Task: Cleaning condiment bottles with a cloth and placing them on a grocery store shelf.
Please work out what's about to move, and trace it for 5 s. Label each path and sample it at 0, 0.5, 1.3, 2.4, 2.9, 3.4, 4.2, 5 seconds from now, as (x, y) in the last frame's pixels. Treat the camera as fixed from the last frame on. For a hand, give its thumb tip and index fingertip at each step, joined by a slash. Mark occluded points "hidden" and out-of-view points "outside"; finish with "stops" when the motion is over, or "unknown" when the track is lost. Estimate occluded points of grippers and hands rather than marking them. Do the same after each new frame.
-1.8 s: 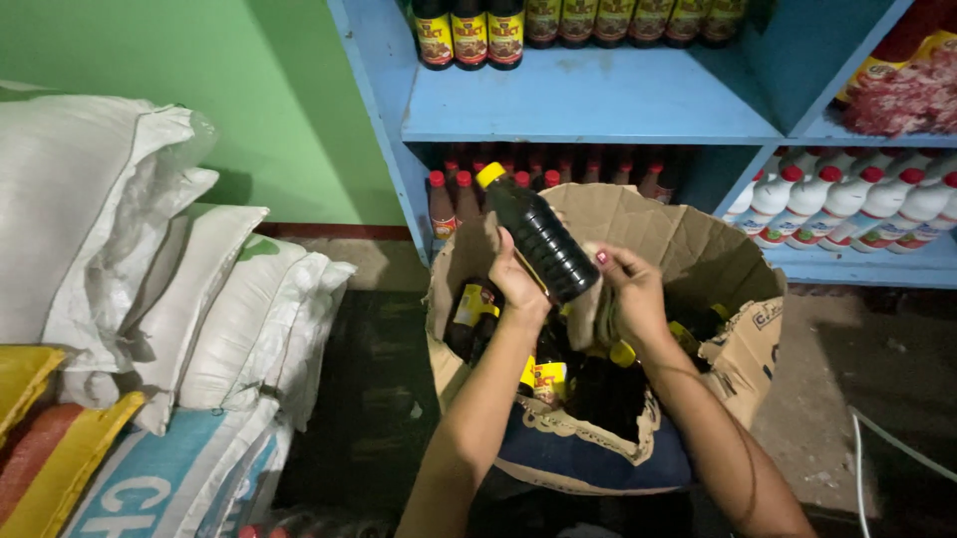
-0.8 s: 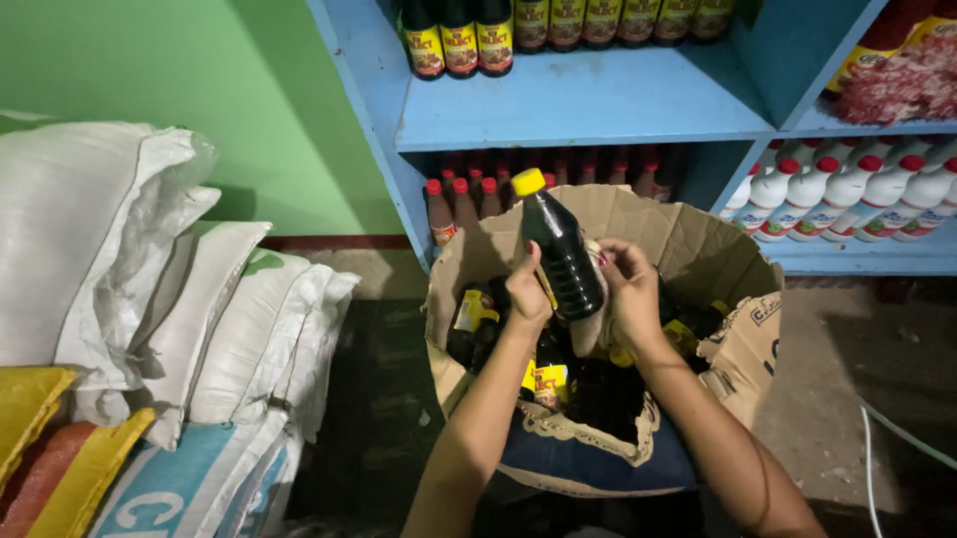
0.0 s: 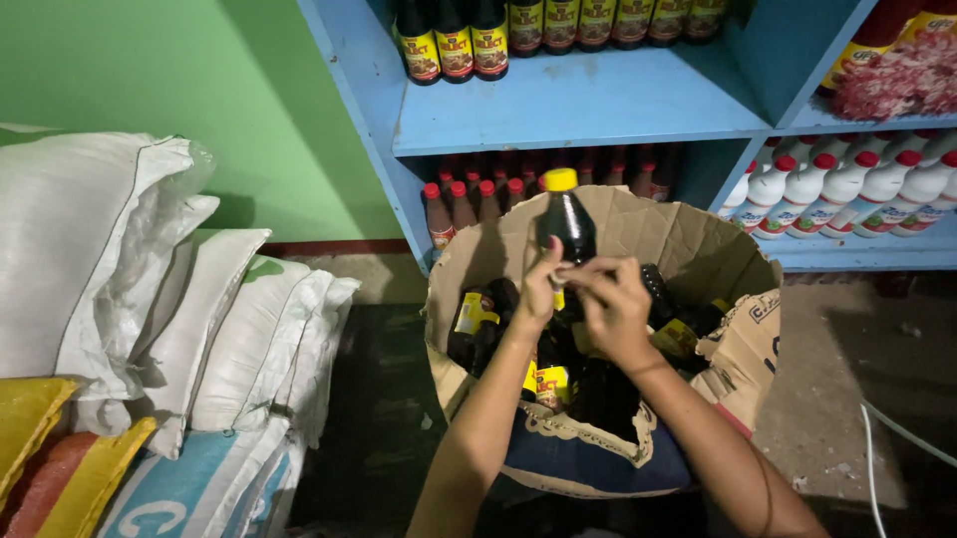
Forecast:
dark sauce bottle with yellow cap: (567, 239) (600, 264) (593, 271) (587, 271) (550, 257) (582, 268) (553, 252) outside
beige wiping cloth: (580, 306) (630, 285) (620, 285) (614, 297) (575, 323) (602, 308) (588, 341) (604, 287)
left hand: (562, 232)/(557, 210) (590, 248)/(593, 220) (566, 235)/(588, 241) (563, 232)/(597, 243) (518, 225)/(584, 216) (554, 228)/(589, 242) (542, 215)/(534, 221) (562, 84)/(525, 39)
right hand: (578, 281)/(567, 276) (639, 241)/(639, 230) (630, 234)/(636, 225) (613, 249)/(620, 237) (565, 304)/(562, 289) (607, 259)/(611, 244) (571, 289)/(563, 272) (547, 110)/(563, 65)

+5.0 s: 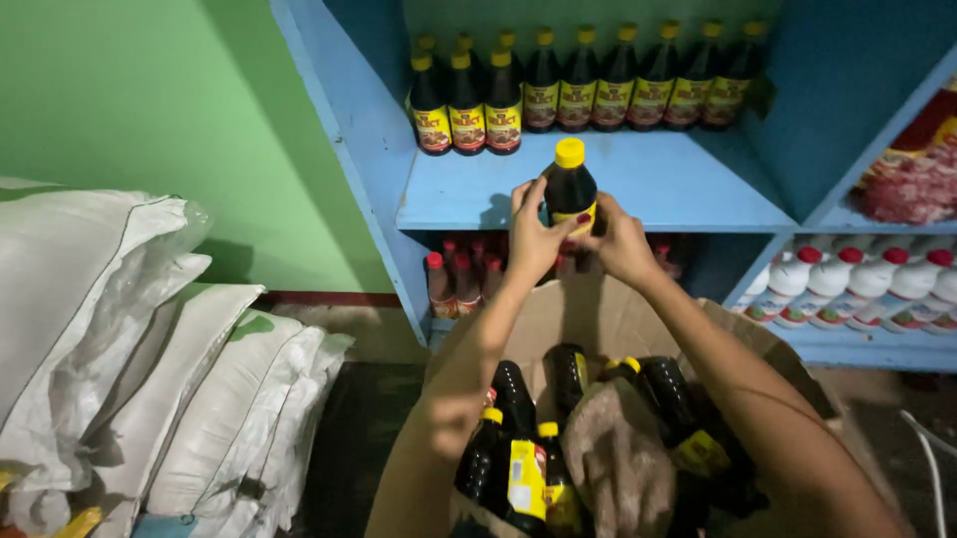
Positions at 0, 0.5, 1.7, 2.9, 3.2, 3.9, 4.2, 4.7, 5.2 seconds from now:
dark sauce bottle with yellow cap: (570, 194) (597, 150) (570, 134) stops
dark sauce bottle with yellow cap: (568, 374) (568, 374) (568, 374) (568, 374) (582, 333) (568, 352) (546, 352) (590, 348) (610, 369)
beige wiping cloth: (618, 456) (618, 456) (618, 456) (618, 456) (618, 456) (618, 456) (616, 442) (644, 374) (646, 404)
left hand: (584, 219)/(546, 174) (573, 193)/(558, 150) (553, 214)/(524, 194) (542, 202)/(516, 180) (551, 267)/(561, 294) (548, 281)/(564, 295) (531, 301)/(557, 295) (568, 319)/(566, 303) (587, 323)/(586, 305)
right hand: (568, 241)/(585, 196) (574, 200)/(599, 169) (554, 183)/(582, 171) (600, 252)/(619, 231) (565, 339)/(600, 321) (586, 365)/(558, 313) (628, 399)/(630, 391) (647, 353)/(659, 341) (627, 367)/(635, 322)

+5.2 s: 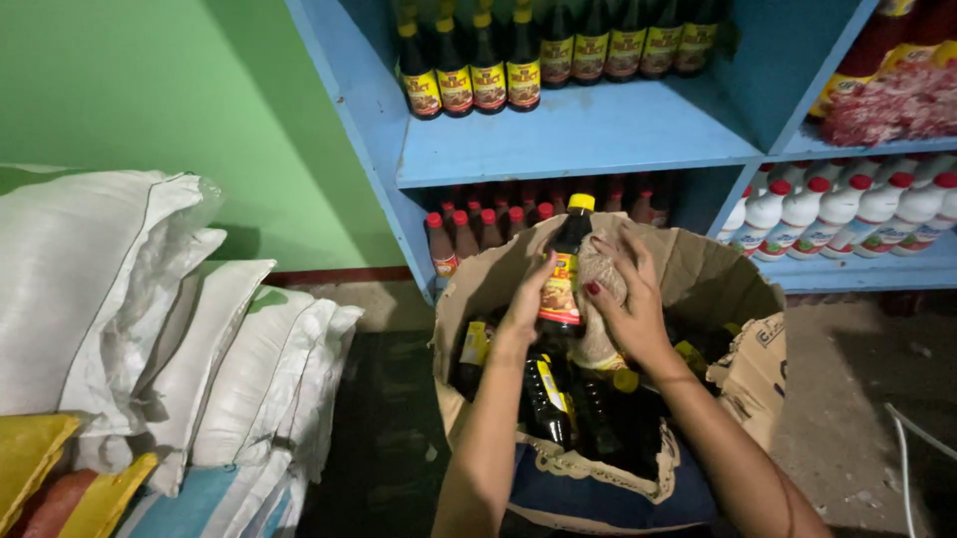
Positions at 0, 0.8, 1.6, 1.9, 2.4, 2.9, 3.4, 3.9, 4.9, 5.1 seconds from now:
dark sauce bottle with yellow cap: (567, 271) (558, 273) (550, 269) (566, 285) (555, 269) (568, 279) (565, 273) (562, 263) stops
beige wiping cloth: (600, 303) (601, 305) (584, 343) (607, 309) (588, 342) (598, 315) (596, 322) (585, 344) stops
left hand: (554, 254)/(554, 242) (562, 252)/(558, 226) (547, 250)/(540, 225) (573, 266)/(570, 235) (549, 250)/(545, 236) (558, 260)/(557, 246) (551, 252)/(563, 256) (537, 253)/(547, 256) (528, 243)/(537, 244) (537, 246)/(546, 246)
right hand: (587, 282)/(592, 241) (598, 293)/(592, 277) (574, 340)/(553, 317) (602, 291)/(602, 269) (570, 339)/(558, 316) (586, 313)/(587, 288) (583, 314)/(582, 295) (570, 335)/(556, 313) stops

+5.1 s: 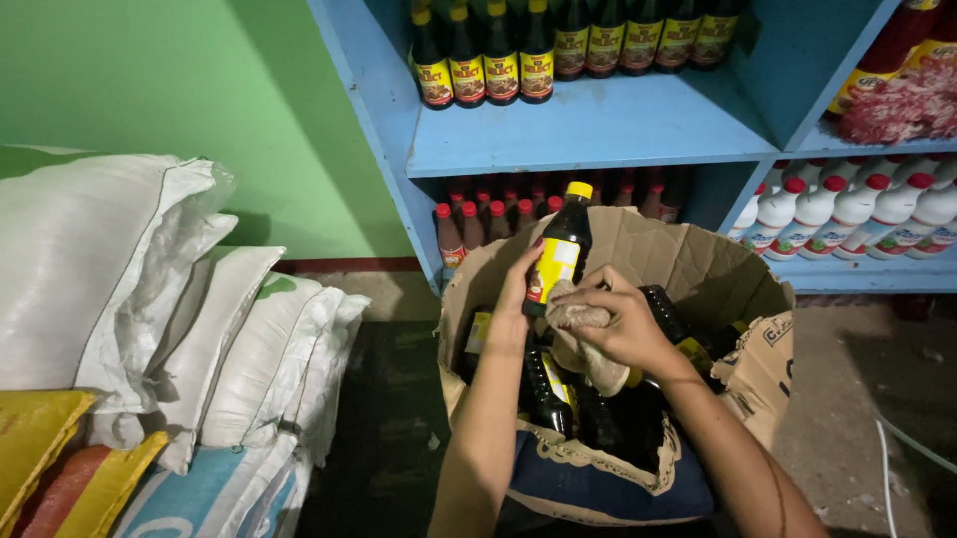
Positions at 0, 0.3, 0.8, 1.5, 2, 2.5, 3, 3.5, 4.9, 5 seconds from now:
dark sauce bottle with yellow cap: (559, 253) (573, 269) (561, 252) (582, 272) (559, 252) (558, 259) (588, 285) (550, 259) (571, 268) (578, 279)
beige wiping cloth: (585, 338) (606, 306) (585, 323) (622, 293) (590, 319) (589, 325) (631, 303) (577, 337) (591, 328) (609, 315)
left hand: (542, 240)/(550, 240) (556, 250)/(565, 261) (544, 244)/(552, 248) (573, 263)/(575, 259) (541, 239)/(556, 246) (542, 243)/(548, 245) (594, 277)/(587, 268) (532, 241)/(542, 248) (558, 254)/(569, 262) (573, 269)/(578, 266)
right hand: (571, 327)/(560, 305) (597, 283)/(602, 261) (575, 314)/(574, 289) (614, 265)/(630, 257) (580, 306)/(583, 280) (577, 310)/(579, 284) (622, 259)/(636, 251) (559, 337)/(551, 313) (580, 310)/(582, 286) (601, 292)/(607, 268)

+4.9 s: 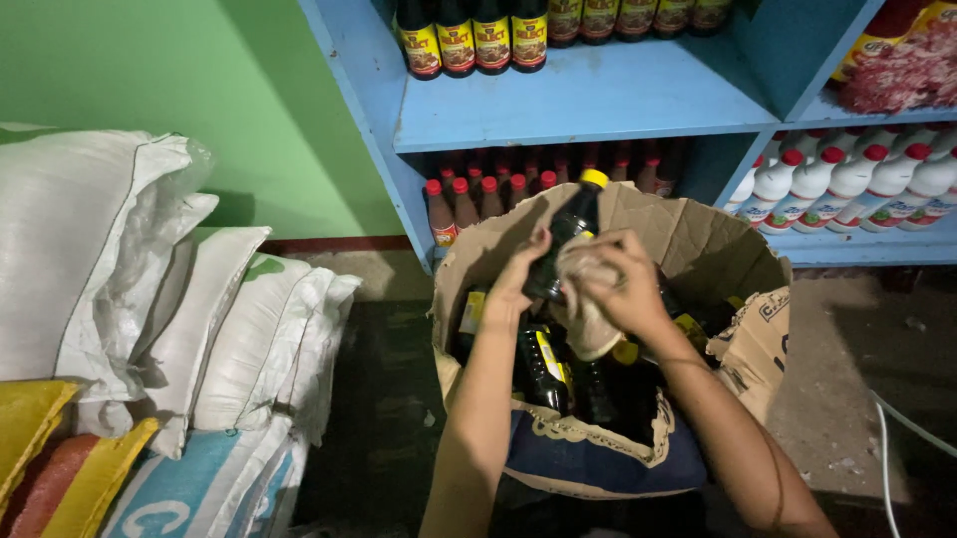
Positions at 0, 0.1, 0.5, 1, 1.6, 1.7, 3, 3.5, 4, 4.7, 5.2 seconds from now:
dark sauce bottle with yellow cap: (567, 239) (575, 251) (592, 257) (546, 230) (600, 267) (599, 265) (540, 241) (531, 241) (528, 247) (552, 258) (525, 250)
beige wiping cloth: (588, 299) (606, 286) (628, 272) (576, 311) (646, 276) (643, 275) (582, 299) (569, 285) (584, 293) (592, 255) (589, 299)
left hand: (554, 225)/(565, 233) (569, 240)/(574, 237) (579, 245)/(581, 244) (512, 220)/(532, 226) (588, 255)/(600, 235) (594, 253)/(604, 236) (515, 215)/(545, 218) (519, 218)/(557, 227) (492, 227)/(526, 232) (534, 229)/(561, 241) (493, 229)/(526, 231)
right hand: (576, 281)/(579, 257) (597, 263)/(604, 237) (628, 227)/(647, 201) (561, 314)/(557, 264) (646, 227)/(672, 209) (642, 228)/(663, 213) (580, 264)/(599, 237) (557, 301)/(544, 270) (578, 287)/(571, 268) (590, 272)/(585, 233) (574, 292)/(569, 274)

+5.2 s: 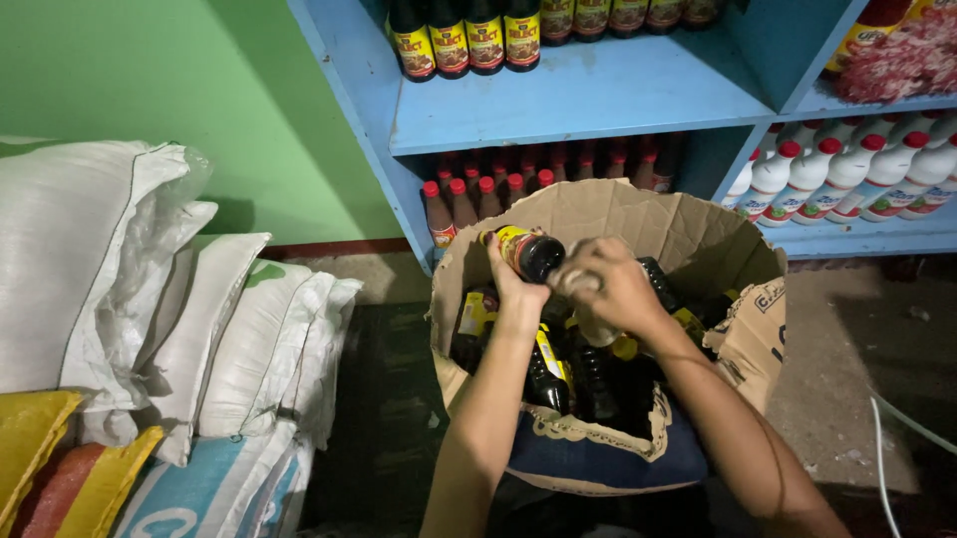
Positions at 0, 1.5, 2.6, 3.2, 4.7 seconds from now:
dark sauce bottle with yellow cap: (523, 251) (514, 232) (606, 284) (626, 287) (619, 283)
beige wiping cloth: (588, 299) (562, 290) (645, 246) (673, 243) (633, 238)
left hand: (491, 230)/(524, 232) (534, 220)/(498, 227) (631, 296)/(612, 255) (625, 270)/(643, 300) (636, 305)/(599, 311)
right hand: (573, 292)/(567, 274) (556, 302)/(546, 279) (648, 231)/(652, 223) (672, 226)/(672, 214) (634, 227)/(647, 217)

